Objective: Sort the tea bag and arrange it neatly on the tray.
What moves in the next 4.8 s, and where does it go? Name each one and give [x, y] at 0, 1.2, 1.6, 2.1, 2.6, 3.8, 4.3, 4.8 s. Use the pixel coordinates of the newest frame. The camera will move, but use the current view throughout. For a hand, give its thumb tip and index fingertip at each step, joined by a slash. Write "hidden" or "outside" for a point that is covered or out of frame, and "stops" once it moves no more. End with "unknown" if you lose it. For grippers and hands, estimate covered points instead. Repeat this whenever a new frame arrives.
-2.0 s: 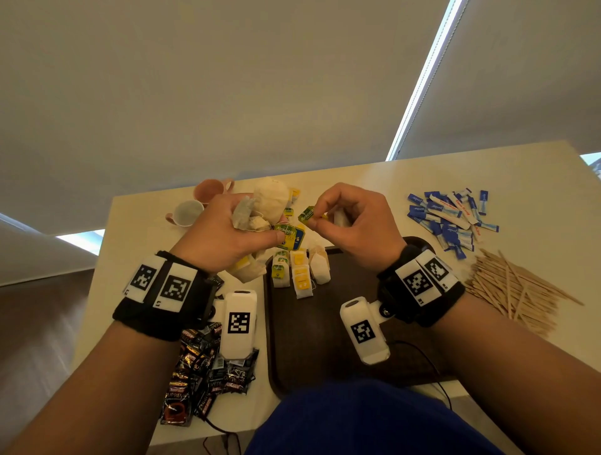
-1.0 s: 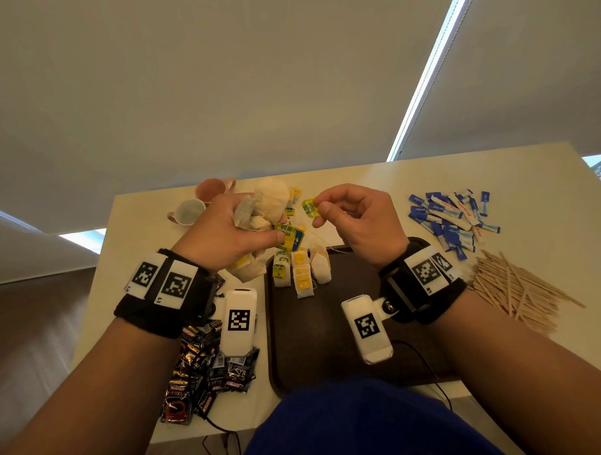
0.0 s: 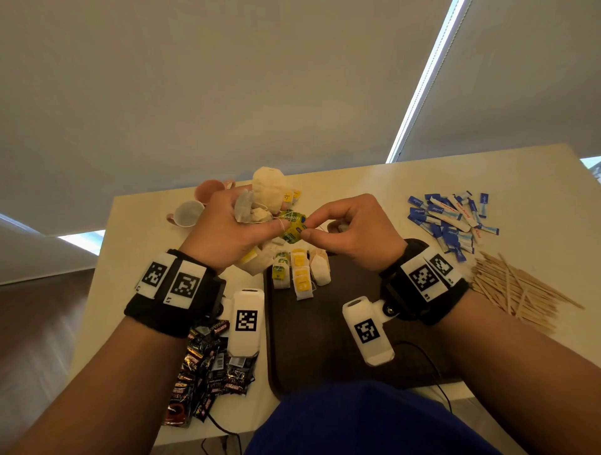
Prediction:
bunch of tea bags: [258, 206] [267, 206] [264, 211] [264, 210] [261, 205] [258, 205] [252, 203] [247, 211]
green-tagged tea bag: [336, 226] [347, 214] [348, 215] [350, 216] [347, 219] hidden [326, 213] [319, 222]
left hand: [288, 222]/[286, 202] [296, 217]/[290, 212] [294, 225]/[291, 217] [292, 230]/[289, 223] [284, 220]/[284, 202] [284, 221]/[285, 207] [277, 210]/[270, 203] [286, 207]/[267, 220]
right hand: [305, 232]/[305, 230] [312, 214]/[313, 208] [314, 211]/[315, 207] [314, 209]/[315, 206] [315, 215]/[317, 211] [309, 215]/[308, 208] [318, 208]/[308, 198] [321, 235]/[308, 203]

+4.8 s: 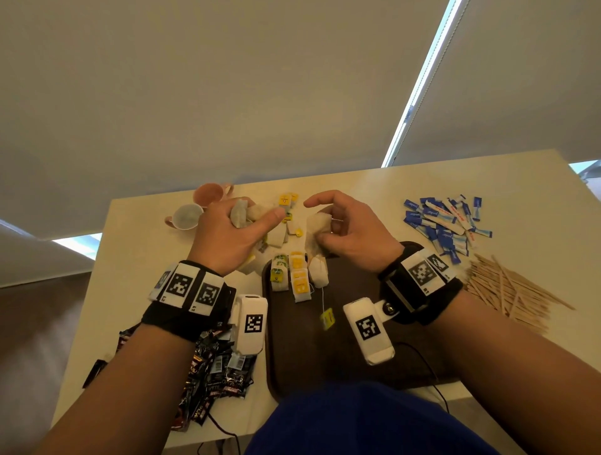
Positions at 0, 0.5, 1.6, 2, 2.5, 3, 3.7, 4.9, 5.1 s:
bunch of tea bags: [248, 214] [263, 231] [277, 183] [280, 184] [275, 180] [273, 179] [284, 221] [246, 230] [235, 228]
green-tagged tea bag: [318, 225] [323, 225] [314, 198] [319, 197] [320, 187] [320, 187] [327, 236] [298, 247] [296, 266]
yellow-tagged tea bag: hidden hidden hidden hidden [283, 226] [281, 226] [285, 267] [258, 272] [251, 269]
left hand: [287, 210]/[267, 223] [291, 232]/[299, 226] [304, 181]/[304, 183] [307, 179]/[308, 182] [306, 172]/[304, 174] [303, 171]/[303, 174] [319, 221]/[318, 222] [275, 227]/[277, 229] [264, 226]/[265, 227]
right hand: [320, 238]/[308, 206] [323, 213]/[313, 212] [318, 233]/[306, 242] [313, 238]/[300, 241] [312, 256]/[300, 248] [317, 255]/[320, 250] [327, 195]/[319, 182] [303, 237]/[305, 231] [298, 259]/[297, 252]

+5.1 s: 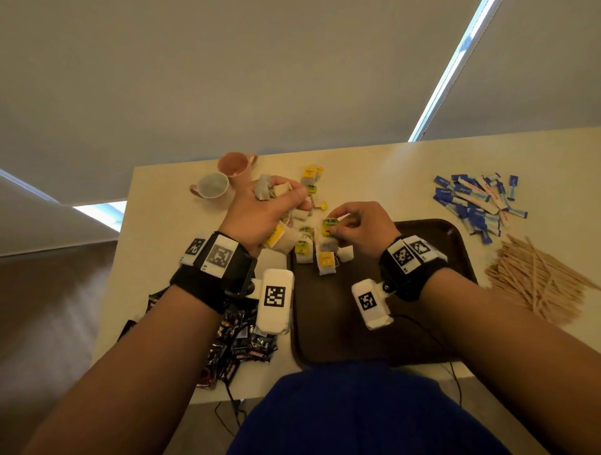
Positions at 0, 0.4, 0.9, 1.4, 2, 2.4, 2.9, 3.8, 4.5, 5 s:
bunch of tea bags: [273, 191] [269, 190] [265, 192] [262, 194] [258, 200] [235, 221] [233, 222] [260, 226] [267, 243] [287, 242]
green-tagged tea bag: [328, 236] [301, 265] [303, 254] stops
yellow-tagged tea bag: [283, 237] [279, 236] [278, 239] [279, 234] [268, 258] [262, 274] [285, 273] [325, 273] stops
left hand: [302, 190]/[304, 191] [295, 189]/[295, 191] [290, 191]/[291, 194] [285, 184]/[288, 190] [278, 189]/[279, 193] [252, 218]/[251, 221] [249, 219]/[249, 221] [276, 228]/[279, 229] [288, 246]/[286, 245] [303, 255]/[304, 249]
right hand: [329, 230]/[329, 222] [305, 261]/[305, 257] [308, 247]/[306, 239] [298, 199]/[300, 214] [294, 237]/[300, 233] [285, 277]/[284, 279] [261, 271]/[261, 266] [331, 274]/[333, 272] [332, 272]/[335, 273] [296, 240]/[290, 225]

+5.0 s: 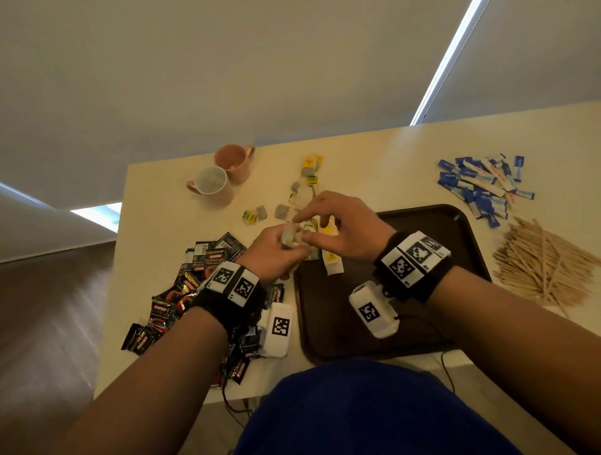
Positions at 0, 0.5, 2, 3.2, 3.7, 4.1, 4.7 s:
bunch of tea bags: [293, 236] [293, 241] [280, 211] [274, 199] [280, 194] [277, 196] [270, 177]
blue-tagged tea bag: [290, 233] [300, 217] [331, 203] [310, 209] [302, 204] [308, 209] [307, 192]
left hand: [310, 248]/[310, 242] [312, 244]/[311, 239] [309, 205]/[301, 213] [299, 200]/[294, 201] [305, 188]/[304, 191] [302, 191]/[302, 192] [294, 172]/[297, 173]
right hand: [303, 234]/[295, 219] [310, 213]/[303, 199] [330, 184]/[321, 193] [310, 213]/[314, 209] [306, 206]/[299, 199] [310, 199]/[310, 205] [314, 224]/[309, 230]

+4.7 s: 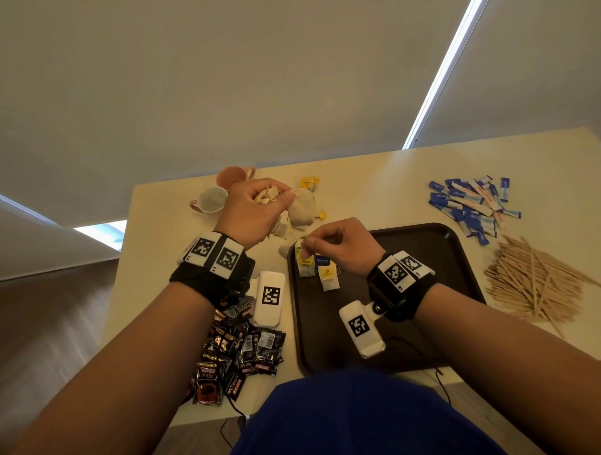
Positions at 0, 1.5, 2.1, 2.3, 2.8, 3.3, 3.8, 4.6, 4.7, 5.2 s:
bunch of tea bags: [268, 196] [279, 219] [287, 213] [288, 214] [300, 218] [297, 221] [295, 231] [287, 232] [288, 235] [282, 243]
blue-tagged tea bag: [301, 210] [311, 225] [329, 223] [348, 236] [349, 263] [347, 259] [347, 253] stops
yellow-tagged tea bag: hidden hidden hidden hidden hidden hidden [289, 250] [299, 249] [304, 247] [333, 279]
left hand: [290, 192]/[292, 193] [305, 214]/[304, 218] [311, 208]/[313, 213] [310, 210]/[314, 214] [322, 214]/[322, 218] [320, 216]/[319, 222] [292, 198]/[313, 220] [297, 222]/[299, 214] [292, 221]/[296, 213] [285, 229]/[290, 221]
right hand: [308, 240]/[304, 246] [321, 199]/[314, 196] [335, 220]/[332, 217] [355, 230]/[355, 229] [353, 259]/[352, 257] [348, 255]/[351, 253] [341, 217]/[342, 219] [298, 254]/[305, 247] [305, 252]/[312, 245] [334, 280]/[336, 274]

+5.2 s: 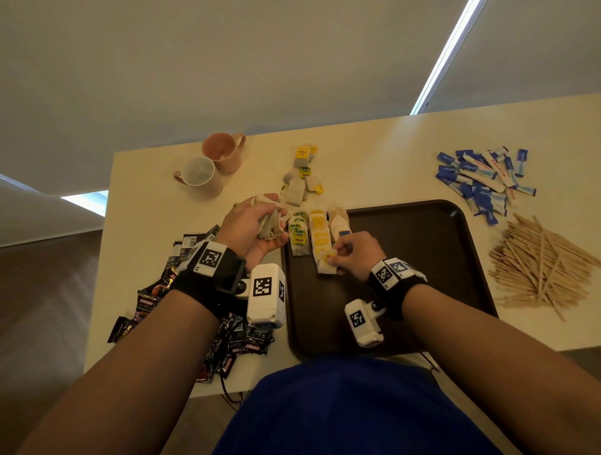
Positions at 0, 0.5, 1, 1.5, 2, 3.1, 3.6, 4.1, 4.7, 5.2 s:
bunch of tea bags: [270, 223] [271, 233] [276, 236] [274, 236] [270, 234] [284, 232] [276, 229] [270, 234] [269, 246] [272, 255]
yellow-tagged tea bag: hidden hidden hidden [279, 231] [333, 256] [327, 275] [327, 275] [327, 275] hidden hidden
tea bag with yellow TEA tag: hidden hidden hidden hidden hidden [274, 235] [286, 232] [286, 220] [330, 275] [331, 281]
left hand: [275, 207]/[280, 199] [271, 200]/[287, 209] [244, 194]/[288, 210] [248, 195]/[288, 207] [250, 198]/[275, 207] [270, 209]/[289, 204] [262, 200]/[297, 204] [251, 201]/[275, 210] [264, 215]/[275, 223] [266, 232]/[282, 227]
right hand: [328, 261]/[330, 254] [325, 258]/[332, 257] [307, 211]/[314, 219] [282, 227]/[289, 225] [338, 256]/[341, 253] [303, 218]/[305, 222] [273, 241]/[281, 231] [297, 216]/[296, 208] [333, 278]/[335, 278] [331, 241]/[333, 244]

